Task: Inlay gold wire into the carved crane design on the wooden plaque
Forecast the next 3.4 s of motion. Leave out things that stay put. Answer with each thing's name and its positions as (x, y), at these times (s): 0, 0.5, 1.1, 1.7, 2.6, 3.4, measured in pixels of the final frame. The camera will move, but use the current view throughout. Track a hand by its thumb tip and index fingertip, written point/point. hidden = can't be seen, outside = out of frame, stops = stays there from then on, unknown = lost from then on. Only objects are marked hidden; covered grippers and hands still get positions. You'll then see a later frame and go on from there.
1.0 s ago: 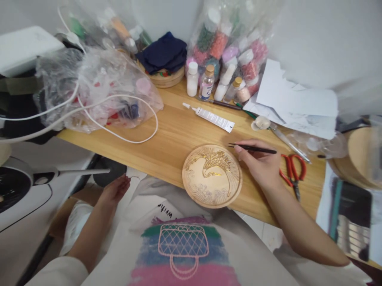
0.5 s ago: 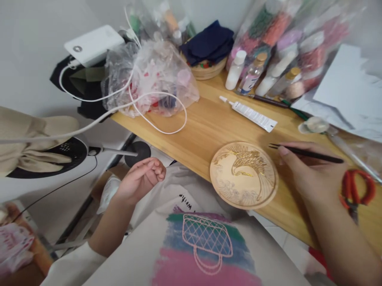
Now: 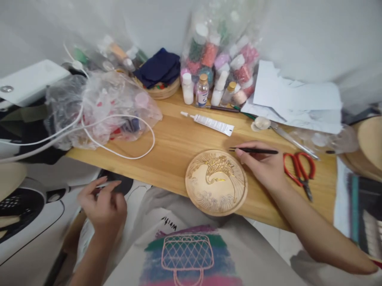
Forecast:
left hand: (123, 192)/(123, 183) (215, 192)/(214, 159) (215, 188)/(214, 155) stops

